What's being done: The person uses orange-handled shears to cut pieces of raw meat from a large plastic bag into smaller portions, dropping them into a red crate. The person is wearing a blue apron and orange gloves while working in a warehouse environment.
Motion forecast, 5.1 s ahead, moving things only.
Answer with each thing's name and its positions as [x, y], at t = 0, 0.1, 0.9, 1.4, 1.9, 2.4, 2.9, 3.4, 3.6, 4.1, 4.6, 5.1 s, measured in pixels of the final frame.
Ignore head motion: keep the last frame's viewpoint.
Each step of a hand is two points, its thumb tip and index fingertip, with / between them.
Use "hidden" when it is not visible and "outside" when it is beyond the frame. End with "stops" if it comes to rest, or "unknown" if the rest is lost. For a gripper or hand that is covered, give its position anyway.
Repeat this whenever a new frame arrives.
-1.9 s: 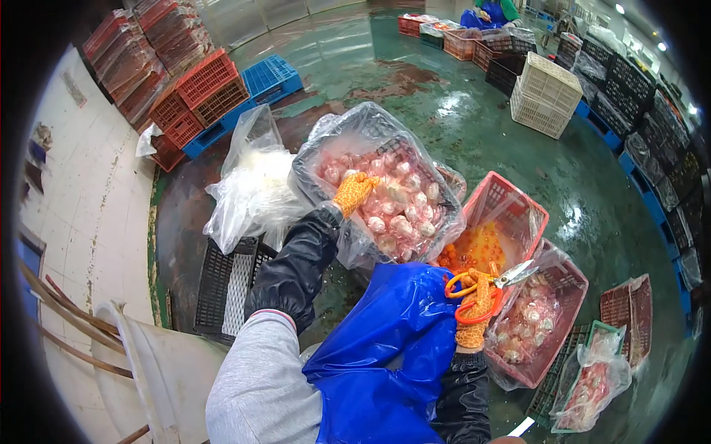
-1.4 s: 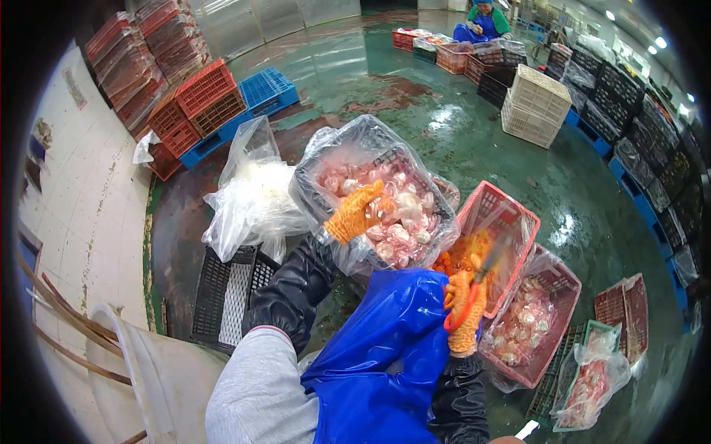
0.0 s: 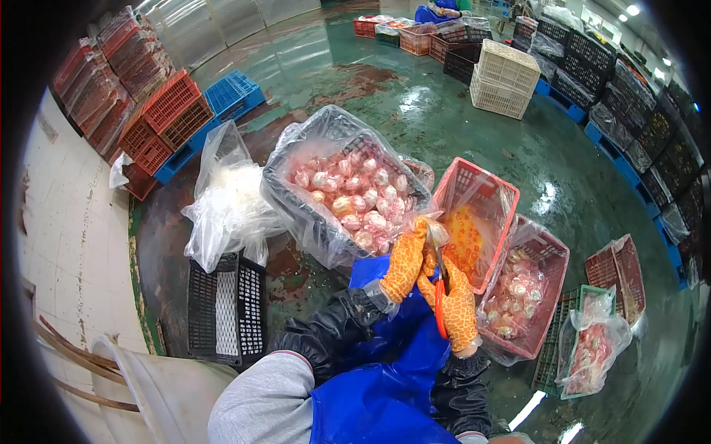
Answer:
orange-handled shears: [441, 273] [442, 275] [442, 263] [462, 266] [459, 263] [454, 263] [456, 262] [453, 262] [452, 257] [429, 263] [434, 258] [435, 264]
plastic-wrapped meat piece: hidden hidden hidden hidden hidden [381, 211] [428, 254] [431, 250] [426, 243] [413, 212] [427, 218] [423, 226]
left hand: [419, 221]/[434, 245] [424, 222]/[438, 246] [430, 214]/[434, 226] [425, 219]/[412, 210] [383, 241]/[378, 220] [364, 196]/[383, 208] [419, 243]/[422, 243] [435, 257]/[430, 252] [431, 247]/[428, 253] [394, 201]/[413, 218] [421, 211]/[423, 227] [419, 210]/[424, 224]
right hand: [421, 284]/[442, 263] [423, 285]/[439, 266] [459, 254]/[428, 259] [461, 256]/[450, 244] [458, 257]/[453, 243] [453, 257]/[448, 240] [437, 260]/[443, 243] [436, 267]/[442, 245] [432, 262]/[439, 244] [413, 271]/[438, 243] [415, 262]/[428, 250] [444, 260]/[420, 263]

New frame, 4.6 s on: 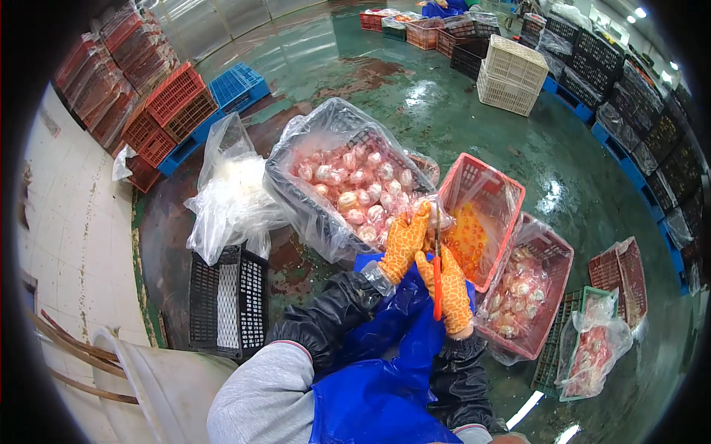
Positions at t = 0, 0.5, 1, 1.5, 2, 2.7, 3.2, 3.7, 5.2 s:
orange-handled shears: [438, 255] [438, 261] [449, 258] [461, 259] [466, 259] [442, 245] [470, 245] [455, 265] [448, 253]
plastic-wrapped meat piece: hidden hidden hidden hidden [363, 183] [409, 232] [442, 244] [413, 228] [436, 216]
left hand: [425, 207]/[427, 223] [423, 206]/[428, 220] [454, 214]/[446, 216] [374, 202]/[361, 180] [367, 181]/[368, 184] [392, 188]/[436, 222] [403, 211]/[440, 237] [398, 209]/[420, 227] [432, 206]/[440, 213]
right hand: [418, 259]/[431, 247] [447, 257]/[423, 260] [467, 247]/[445, 255] [463, 257]/[458, 242] [469, 251]/[459, 237] [435, 251]/[450, 226] [458, 245]/[460, 232] [435, 267]/[458, 248] [467, 250]/[438, 251]

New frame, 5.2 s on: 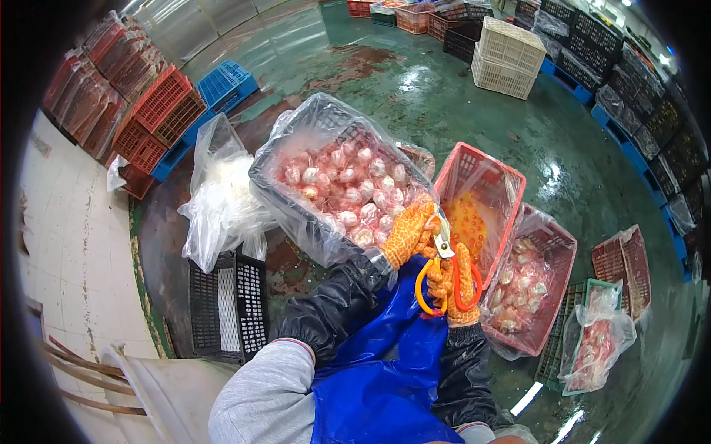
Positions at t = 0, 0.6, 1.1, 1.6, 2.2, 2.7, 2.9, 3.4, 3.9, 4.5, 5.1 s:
orange-handled shears: [444, 254] [446, 255] [438, 259] [439, 253] [477, 248] [463, 235] [422, 218] [454, 231] [455, 232] [460, 233] [433, 253]
plastic-wrapped meat piece: hidden hidden hidden hidden [306, 169] [374, 187] [402, 192] [434, 228] [431, 234] [432, 227] [429, 196]
left hand: [426, 205]/[435, 211] [444, 215]/[441, 215] [446, 219]/[444, 223] [441, 207]/[441, 223] [331, 182]/[318, 167] [351, 174]/[371, 168] [377, 186]/[396, 179] [436, 230]/[431, 226] [423, 212]/[424, 203] [432, 228]/[439, 230] [415, 209]/[412, 194]
right hand: [464, 250]/[433, 252] [463, 244]/[436, 251] [445, 243]/[428, 249] [445, 247]/[429, 251] [475, 241]/[471, 228] [448, 234]/[448, 227] [427, 226]/[435, 193] [440, 236]/[456, 216] [440, 241]/[443, 234] [444, 240]/[451, 230] [416, 259]/[431, 239]

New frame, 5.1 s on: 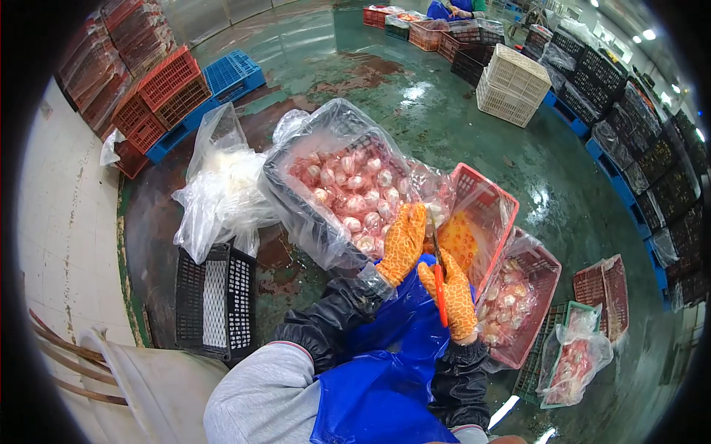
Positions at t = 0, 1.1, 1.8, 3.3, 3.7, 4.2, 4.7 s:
orange-handled shears: [438, 264] [440, 262] [465, 260] [461, 261] [461, 263] [471, 251] [470, 264]
plastic-wrapped meat piece: [435, 211] [436, 226] hidden hidden hidden hidden hidden
plastic-wrapped meat piece: hidden hidden hidden hidden hidden [414, 207] [442, 246]
left hand: [422, 222]/[419, 207] [441, 226]/[428, 227] [354, 207]/[361, 185] [425, 200]/[423, 187] [422, 214]/[425, 200] [399, 193]/[401, 198] [428, 228]/[431, 231]
right hand: [422, 269]/[435, 251] [453, 254]/[432, 259] [463, 256]/[460, 246] [458, 256]/[456, 243] [457, 260]/[454, 247] [458, 254]/[457, 251] [461, 260]/[464, 253]

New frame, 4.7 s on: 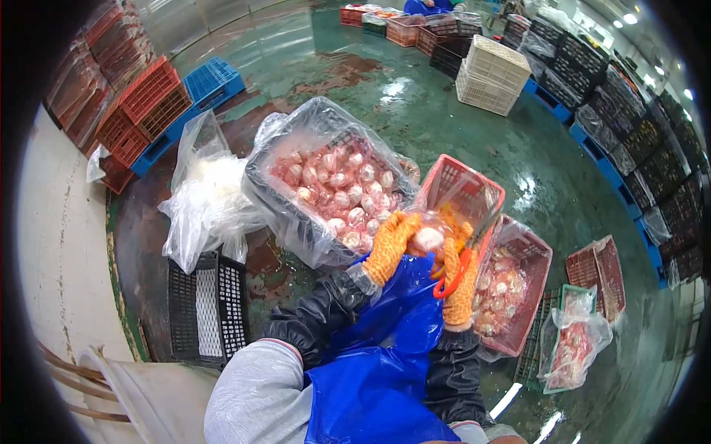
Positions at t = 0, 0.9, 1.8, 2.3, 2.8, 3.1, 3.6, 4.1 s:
orange-handled shears: [458, 254] [425, 265] [429, 251] [436, 251] [432, 252] [425, 256] [465, 265] [453, 253]
plastic-wrapped meat piece: [428, 238] [402, 208] [415, 225] [425, 220] [424, 215] hidden hidden hidden
left hand: [412, 221]/[415, 223] [394, 206]/[403, 208] [412, 206]/[414, 227] [420, 206]/[425, 216] [430, 219]/[428, 219] [433, 218]/[420, 217] [348, 192]/[338, 178] [358, 195]/[354, 195]
right hand: [448, 250]/[451, 243] [408, 270]/[422, 249] [420, 253]/[415, 266] [449, 244]/[420, 249] [448, 244]/[422, 249] [436, 245]/[418, 248] [467, 265]/[459, 250] [448, 250]/[446, 240]

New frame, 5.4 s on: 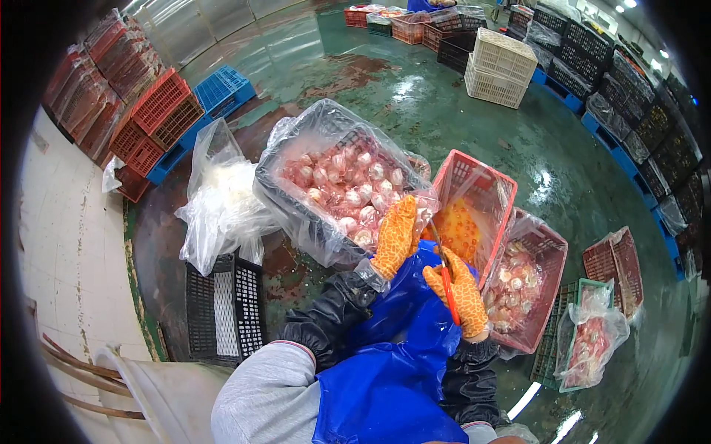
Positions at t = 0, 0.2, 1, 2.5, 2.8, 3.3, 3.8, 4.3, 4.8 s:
orange-handled shears: [444, 266] [445, 262] [447, 256] [450, 240] [455, 236] [461, 235] [487, 261] [482, 261] [432, 236]
plastic-wrapped meat piece: [423, 212] [434, 214] [430, 224] [447, 205] [450, 203] [458, 200] hidden hidden hidden
plastic-wrapped meat piece: hidden hidden hidden hidden hidden hidden hidden [374, 174] [406, 204]
left hand: [403, 208]/[418, 213] [420, 213]/[426, 209] [421, 230]/[430, 214] [440, 204]/[437, 209] [445, 211]/[440, 212] [454, 200]/[447, 204] [372, 197]/[367, 175] [376, 179]/[378, 181] [388, 198]/[399, 197]
right hand: [430, 270]/[440, 250] [427, 266]/[436, 248] [442, 255]/[429, 262] [437, 240]/[439, 247] [443, 235]/[442, 243] [455, 236]/[450, 242] [477, 263]/[477, 250] [471, 258]/[477, 244] [436, 243]/[442, 226]

